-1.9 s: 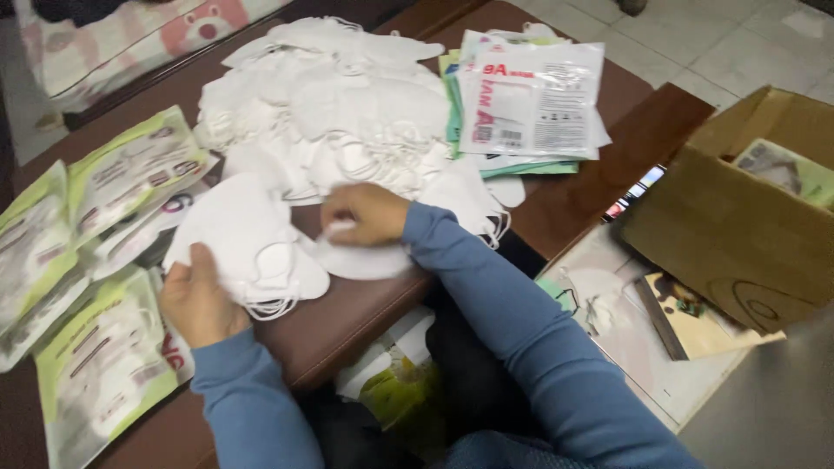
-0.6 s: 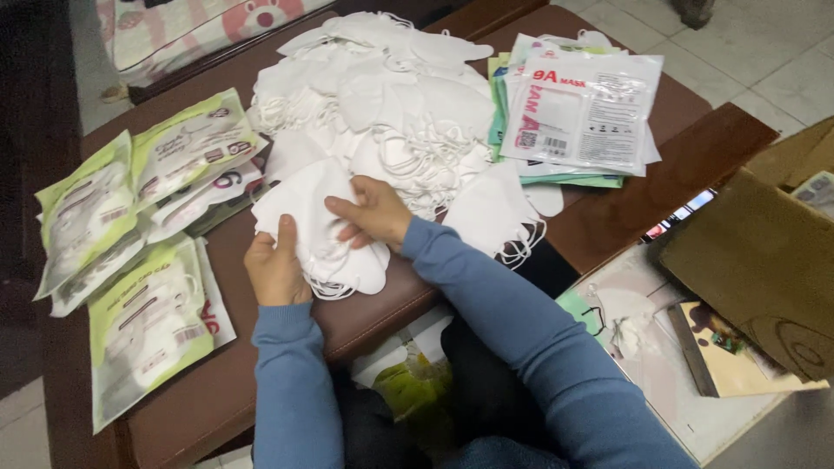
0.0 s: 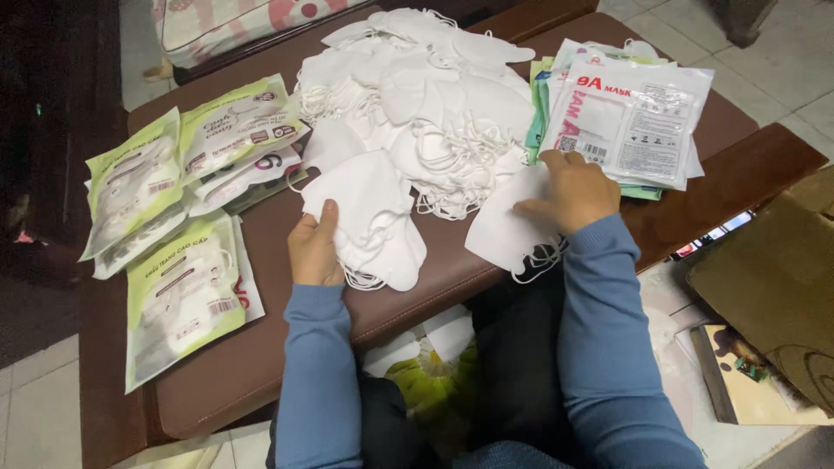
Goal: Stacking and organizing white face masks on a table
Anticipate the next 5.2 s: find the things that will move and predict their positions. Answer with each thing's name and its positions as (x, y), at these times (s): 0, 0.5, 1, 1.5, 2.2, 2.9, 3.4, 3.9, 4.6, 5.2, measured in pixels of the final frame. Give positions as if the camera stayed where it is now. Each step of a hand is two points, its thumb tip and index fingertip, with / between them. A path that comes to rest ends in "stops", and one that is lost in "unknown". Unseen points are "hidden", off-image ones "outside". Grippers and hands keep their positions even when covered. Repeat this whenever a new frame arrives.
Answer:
stack of white masks: (367, 221) (372, 222) (380, 240) (370, 243) (326, 216) (346, 222) (340, 219) stops
small bunch of white masks: (508, 227) (501, 241) (380, 185) (352, 196) (313, 198) hidden hidden hidden hidden hidden
white face mask: hidden hidden hidden hidden (386, 152) (410, 152) (418, 159) hidden hidden hidden
white face mask: hidden hidden hidden hidden hidden hidden hidden (438, 127) (455, 125) (446, 101)
left hand: (331, 200)/(335, 206) (338, 201)/(341, 205) (333, 205)/(327, 202) (316, 200)/(316, 201) (285, 212)/(238, 196) (320, 211)/(274, 178) (310, 212)/(306, 195) (306, 211)/(301, 192) stops
right hand: (523, 209)/(544, 160) (511, 210)/(522, 185) (407, 166)/(413, 160) (371, 178)/(382, 171) (410, 136)/(417, 144) (390, 155)/(390, 148) (454, 139)/(461, 124) (446, 150)/(445, 139) (453, 140)/(495, 102) (455, 110)/(468, 94)

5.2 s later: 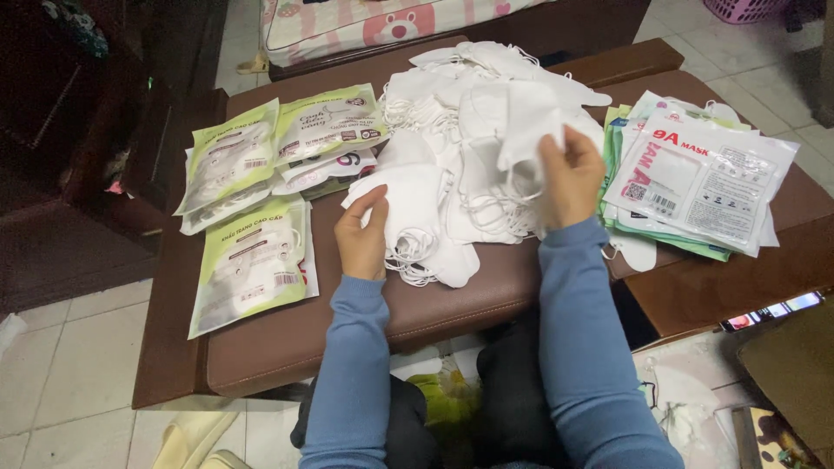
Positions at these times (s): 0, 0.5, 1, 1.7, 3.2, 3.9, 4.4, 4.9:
white face mask: (529, 128) (395, 202) hidden hidden hidden hidden hidden hidden
white face mask: hidden (495, 164) (496, 170) (411, 200) hidden hidden hidden hidden
white face mask: hidden hidden hidden hidden (506, 160) (506, 160) (498, 164) (407, 201)
left hand: (383, 201)/(380, 186) (390, 194)/(386, 191) (394, 207)/(396, 191) (386, 190)/(389, 185) (378, 187)/(388, 184) (376, 191)/(382, 197) (383, 204)/(332, 168) (373, 185)/(391, 188)
right hand: (537, 137)/(551, 124) (412, 210)/(420, 186) (517, 176)/(536, 160) (444, 190)/(441, 195) (429, 208)/(421, 178) (480, 196)/(495, 167) (525, 168)/(520, 151) (413, 234)/(397, 208)

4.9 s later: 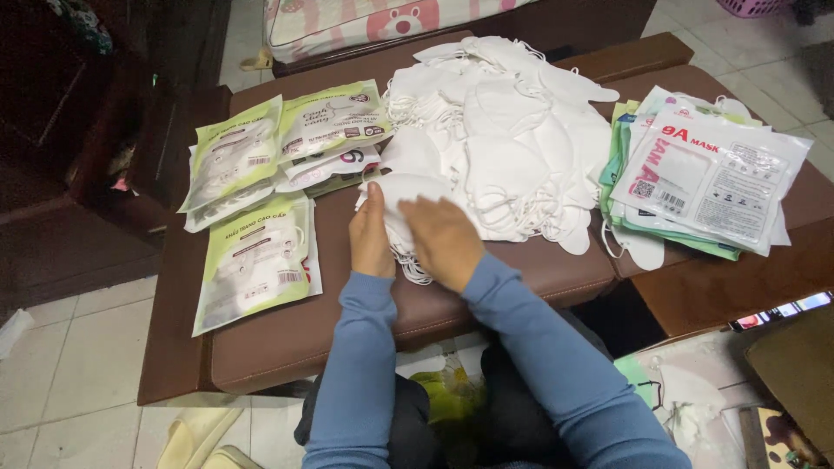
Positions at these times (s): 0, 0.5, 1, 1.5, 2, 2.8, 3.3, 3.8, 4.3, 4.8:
stack of white masks: (407, 219) (419, 222) (419, 222) (420, 232) (418, 222) (431, 240) (425, 228) (433, 243) (414, 221) (428, 225)
white face mask: (502, 169) (502, 169) (497, 160) (422, 173) (412, 196) hidden hidden hidden hidden hidden
white face mask: hidden hidden hidden hidden hidden hidden (482, 164) (425, 217) hidden hidden
left hand: (376, 182)/(394, 185) (394, 198)/(387, 195) (395, 207)/(374, 183) (389, 189)/(398, 189) (379, 193)/(389, 189) (387, 182)/(405, 186) (387, 186)/(406, 199) (369, 179)/(408, 190) (376, 191)/(379, 193) (397, 195)/(398, 197)
right hand: (415, 231)/(400, 205) (486, 199)/(485, 173) (504, 186)/(503, 172) (455, 183)/(455, 170) (440, 191)/(450, 165) (476, 179)/(478, 168) (513, 154)/(517, 146) (448, 191)/(447, 182) (493, 239)/(482, 173) (508, 182)/(540, 144)

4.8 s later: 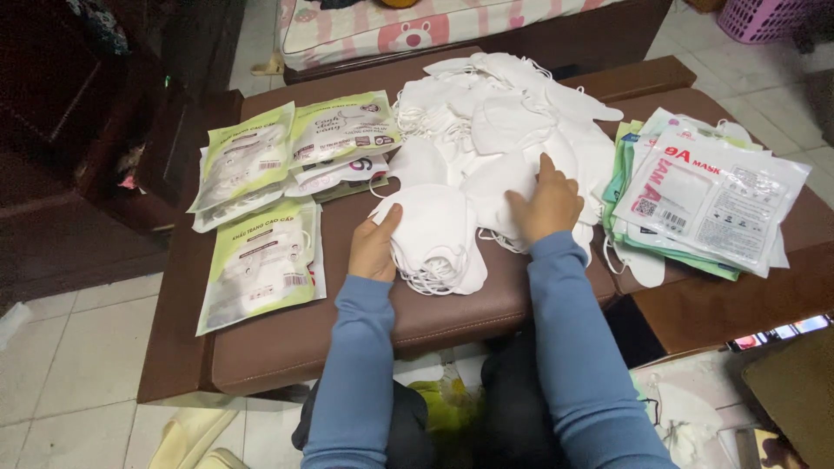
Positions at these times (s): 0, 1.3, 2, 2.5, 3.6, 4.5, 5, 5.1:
white face mask: hidden (505, 188) (485, 179) (441, 197) hidden hidden hidden hidden
white face mask: hidden hidden hidden hidden (500, 180) (463, 187) (432, 201) hidden
left hand: (403, 204)/(404, 206) (419, 207)/(421, 209) (409, 198)/(414, 193) (404, 194)/(419, 193) (416, 207)/(406, 192) (421, 198)/(423, 199) (410, 211)/(369, 178) (409, 213)/(396, 193)
right hand: (513, 195)/(545, 160) (529, 193)/(549, 174) (514, 167)/(528, 154) (477, 185)/(489, 171) (504, 171)/(510, 166) (501, 175)/(508, 171) (534, 175)/(564, 154) (531, 183)/(564, 162)

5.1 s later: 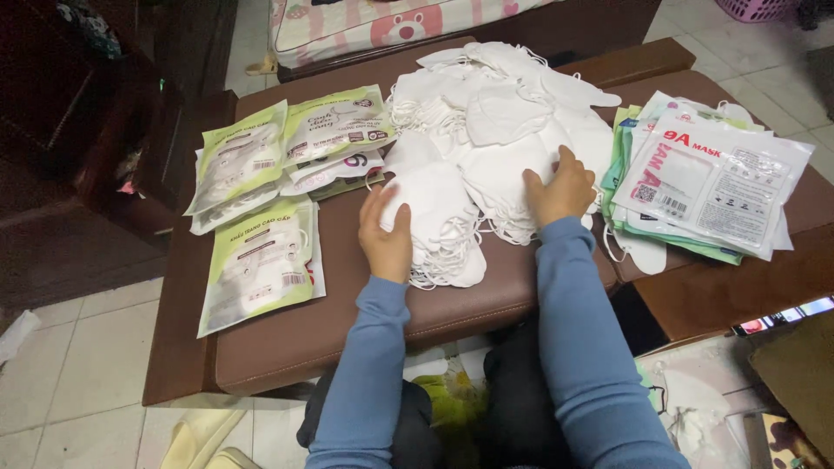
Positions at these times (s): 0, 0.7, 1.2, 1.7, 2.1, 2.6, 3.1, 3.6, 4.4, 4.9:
white face mask: (506, 172) (454, 177) (428, 191) hidden hidden hidden hidden hidden hidden hidden
white face mask: hidden hidden (503, 168) (524, 149) (439, 186) hidden hidden hidden hidden hidden
white face mask: hidden hidden hidden hidden hidden (502, 171) (504, 168) (457, 179) (433, 190) hidden
left hand: (405, 208)/(391, 189) (403, 192)/(404, 189) (409, 206)/(401, 188) (410, 206)/(407, 192) (419, 188)/(414, 185) (406, 203)/(383, 174) (409, 207)/(409, 193) (410, 194)/(413, 193) (405, 204)/(394, 185) (410, 207)/(410, 193)
right hand: (529, 174)/(562, 151) (499, 169)/(502, 163) (522, 170)/(543, 156) (559, 152)/(565, 152) (472, 178)/(478, 175) (530, 165)/(555, 145) (537, 162)/(542, 159) (502, 162)/(507, 158) (517, 180)/(548, 154) (543, 167)/(546, 166)

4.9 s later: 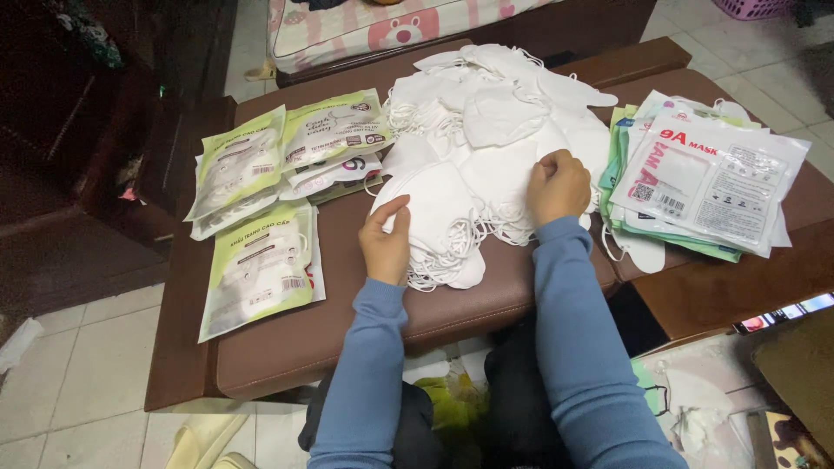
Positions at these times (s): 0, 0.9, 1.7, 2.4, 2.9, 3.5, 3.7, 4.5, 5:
stack of white masks: (433, 219) (433, 219) (437, 222) (443, 224) (446, 223) (442, 237) (443, 236) (435, 236) (435, 237)
white face mask: (506, 172) (550, 136) (433, 194) hidden hidden hidden hidden hidden hidden
white face mask: hidden hidden hidden (507, 176) (505, 175) (457, 178) (441, 190) (422, 205) (425, 204)
left hand: (407, 211)/(407, 197) (406, 211)/(407, 198) (416, 207)/(414, 206) (412, 215)/(407, 211) (418, 214)/(414, 210) (410, 202)/(412, 198) (405, 195)/(408, 190) (379, 202)/(382, 200) (377, 202)/(380, 200)
right hand: (540, 169)/(543, 167) (590, 142)/(595, 131) (502, 163)/(504, 156) (544, 174)/(549, 172) (533, 176)/(542, 170) (481, 167)/(495, 153) (472, 177)/(481, 167) (455, 198)/(468, 188) (457, 191)/(473, 185)

